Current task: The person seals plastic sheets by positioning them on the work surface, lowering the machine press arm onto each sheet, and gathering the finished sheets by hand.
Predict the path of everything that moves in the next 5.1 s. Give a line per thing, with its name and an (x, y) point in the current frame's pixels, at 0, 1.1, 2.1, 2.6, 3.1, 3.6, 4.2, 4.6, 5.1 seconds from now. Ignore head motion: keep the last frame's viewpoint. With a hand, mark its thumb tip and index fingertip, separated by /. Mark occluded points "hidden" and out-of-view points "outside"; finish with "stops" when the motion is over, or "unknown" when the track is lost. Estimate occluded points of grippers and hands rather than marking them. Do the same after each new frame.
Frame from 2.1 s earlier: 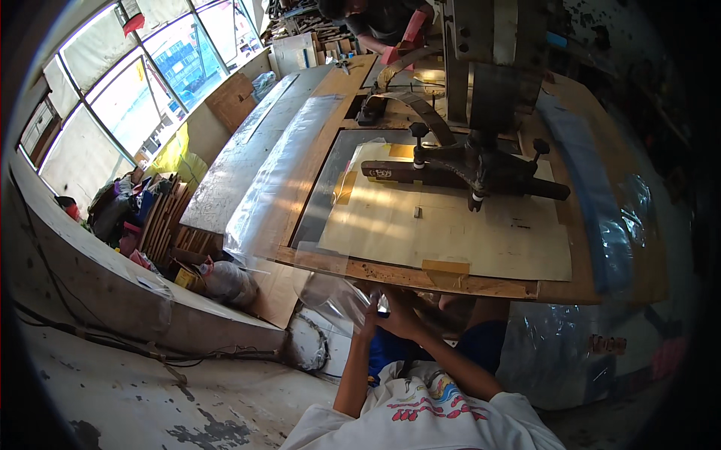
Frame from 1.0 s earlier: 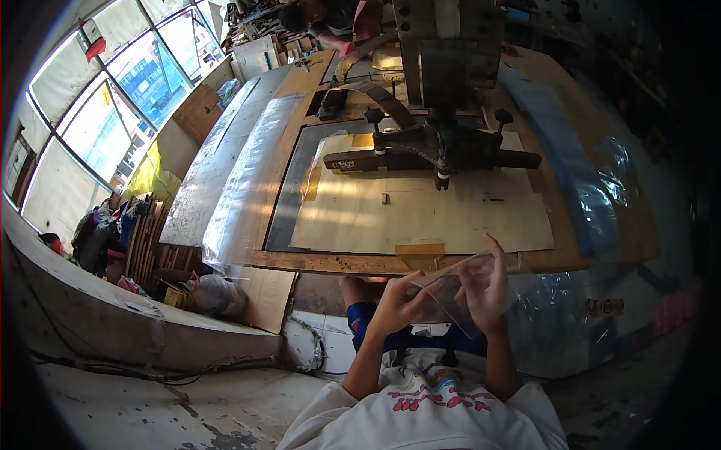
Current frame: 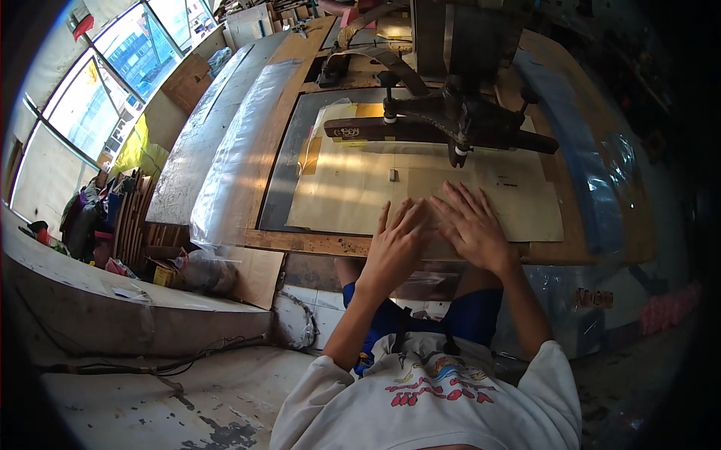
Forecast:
clear plastic sheet: (439, 219) (440, 203) (439, 203) (443, 196) (446, 193) (445, 195) (438, 196) (432, 198) (431, 199)
left hand: (425, 232)/(425, 208) (422, 201)/(412, 165) (412, 194)/(419, 171) (372, 100)/(378, 94) (387, 113)/(406, 109) (389, 114)/(407, 107) (385, 109)/(400, 107) (384, 109)/(403, 105) (386, 110)/(402, 100)
right hand: (441, 226)/(437, 195) (445, 212)/(441, 184) (443, 217)/(436, 188) (448, 227)/(441, 196) (453, 232)/(449, 204) (450, 235)/(447, 209) (444, 232)/(435, 202) (439, 230)/(432, 203) (429, 235)/(428, 208)

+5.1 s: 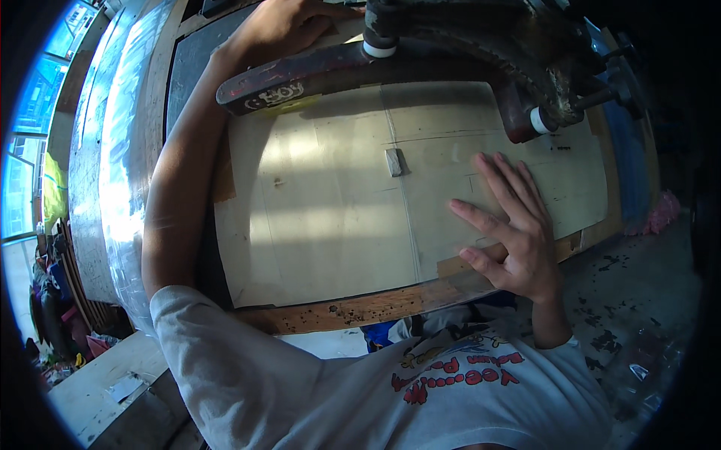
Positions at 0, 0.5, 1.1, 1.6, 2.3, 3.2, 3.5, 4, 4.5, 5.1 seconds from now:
clear plastic sheet: (448, 174) (450, 171) (465, 168) (478, 184) stops
left hand: (329, 20)/outside (319, 15)/outside (300, 13)/outside (318, 347)/(312, 324) (423, 236)/(417, 223) (388, 225)/(382, 212) (394, 227)/(382, 214) (408, 233)/(400, 236) (162, 351)/(128, 339) (147, 239)/(121, 234)
right hand: (461, 248)/(454, 201) (465, 243)/(460, 210) (502, 242)/(502, 235) (570, 215)/(573, 200) (572, 211)/(578, 191) (567, 208)/(569, 189) stops

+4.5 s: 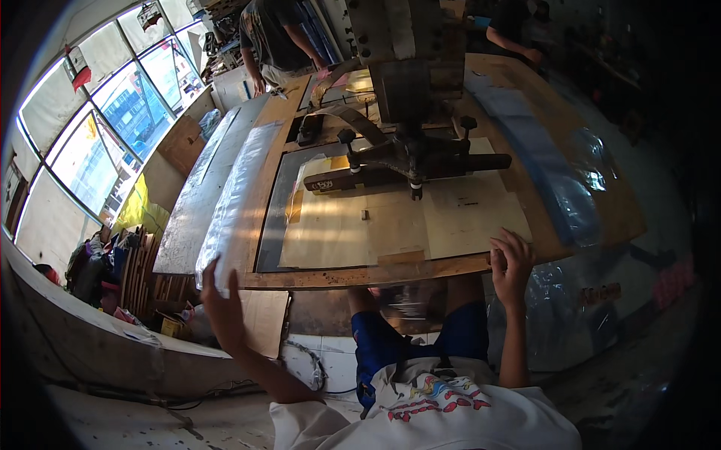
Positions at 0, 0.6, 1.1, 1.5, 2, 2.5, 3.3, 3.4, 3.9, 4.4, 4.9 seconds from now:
clear plastic sheet: (398, 220) (398, 220) (398, 220) (404, 224) (398, 223) (400, 229) (431, 231) (440, 233) (448, 256) (452, 267) (468, 274)
left hand: (231, 269)/(217, 254) (240, 244)/(220, 238) (246, 237)/(222, 227) (246, 238)/(226, 230) (243, 248)/(229, 239) (397, 272)/(393, 248) (423, 267)/(407, 244) (431, 281)/(423, 254) (437, 304)/(419, 292) (456, 296)/(421, 278) (465, 293)/(473, 281)
right hand: (495, 248)/(495, 238) (495, 247)/(495, 238) (413, 248)/(409, 226) (405, 251)/(403, 225) (399, 256)/(396, 229) (405, 252)/(401, 229) (442, 265)/(448, 261) (443, 246)/(446, 238) (449, 265)/(452, 244) (452, 275)/(455, 233) (473, 276)/(483, 266)

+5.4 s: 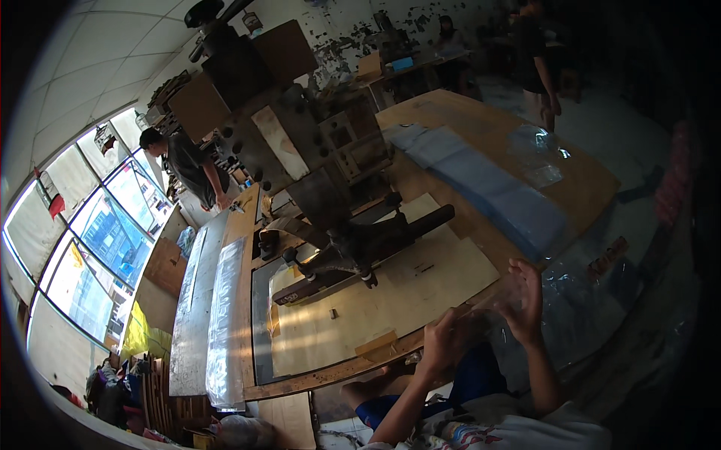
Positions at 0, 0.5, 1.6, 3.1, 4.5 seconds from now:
clear plastic sheet: (484, 309) (521, 256) (495, 188) (495, 188) hidden
clear plastic sheet: hidden hidden hidden (223, 313) (395, 379)
left hand: (466, 316)/(468, 303) (521, 205)/(520, 202) (302, 368)/(303, 355) (223, 377)/(216, 369) (407, 393)/(416, 380)
right hand: (493, 300)/(518, 260) (462, 342)/(463, 332) (556, 192)/(558, 189) (570, 225)/(585, 221) (432, 389)/(418, 342)

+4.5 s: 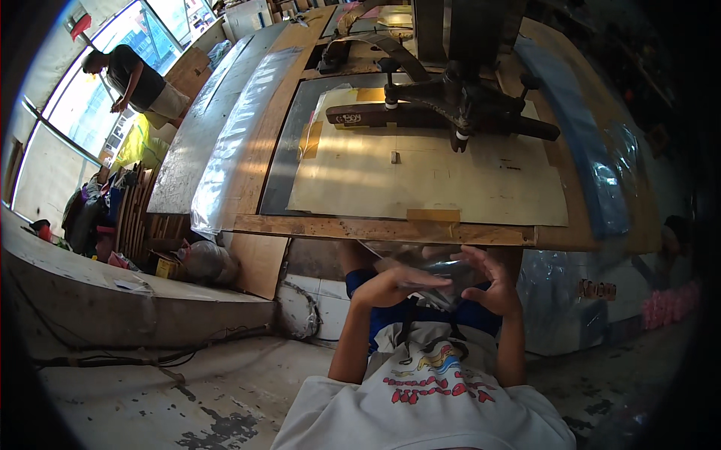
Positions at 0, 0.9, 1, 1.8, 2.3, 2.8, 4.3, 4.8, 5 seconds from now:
clear plastic sheet: (422, 268) (447, 201) (442, 200) (435, 183) (431, 174) (433, 172) (433, 170) (431, 175) (429, 175)
left hand: (426, 290)/(445, 280) (421, 272)/(419, 261) (418, 270)/(414, 258) (423, 219)/(430, 211) (408, 248)/(417, 242) (337, 255)/(343, 259) (389, 108)/(404, 91) (386, 106)/(390, 96) (388, 105)/(393, 94)
right hand: (455, 299)/(465, 240) (457, 227)/(456, 196) (450, 224)/(450, 193) (432, 194)/(436, 164) (426, 191)/(429, 161) (427, 194)/(430, 161) (420, 192)/(423, 162) (419, 198)/(419, 166) (419, 199)/(418, 167)

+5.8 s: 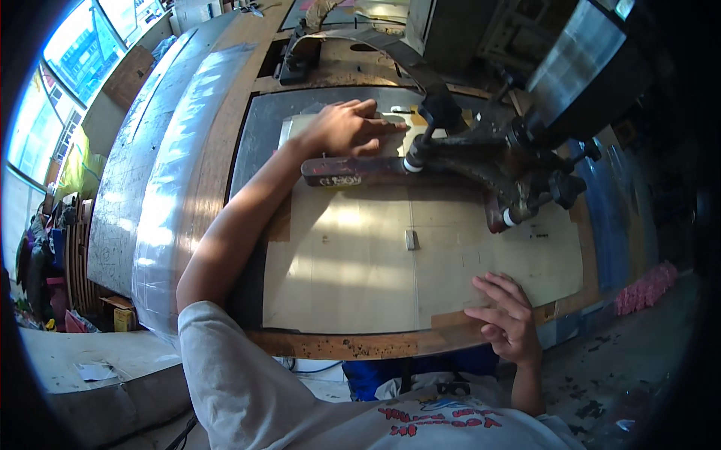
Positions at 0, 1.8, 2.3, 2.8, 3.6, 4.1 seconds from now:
clear plastic sheet: (451, 242) (463, 251) stops
left hand: (375, 140)/(390, 121) (403, 338)/(405, 327) (415, 306)/(417, 295) (387, 294)/(401, 281) (368, 294)/(395, 283) (375, 295)/(393, 286)
right hand: (475, 330)/(466, 310) (542, 286)/(539, 281) stops

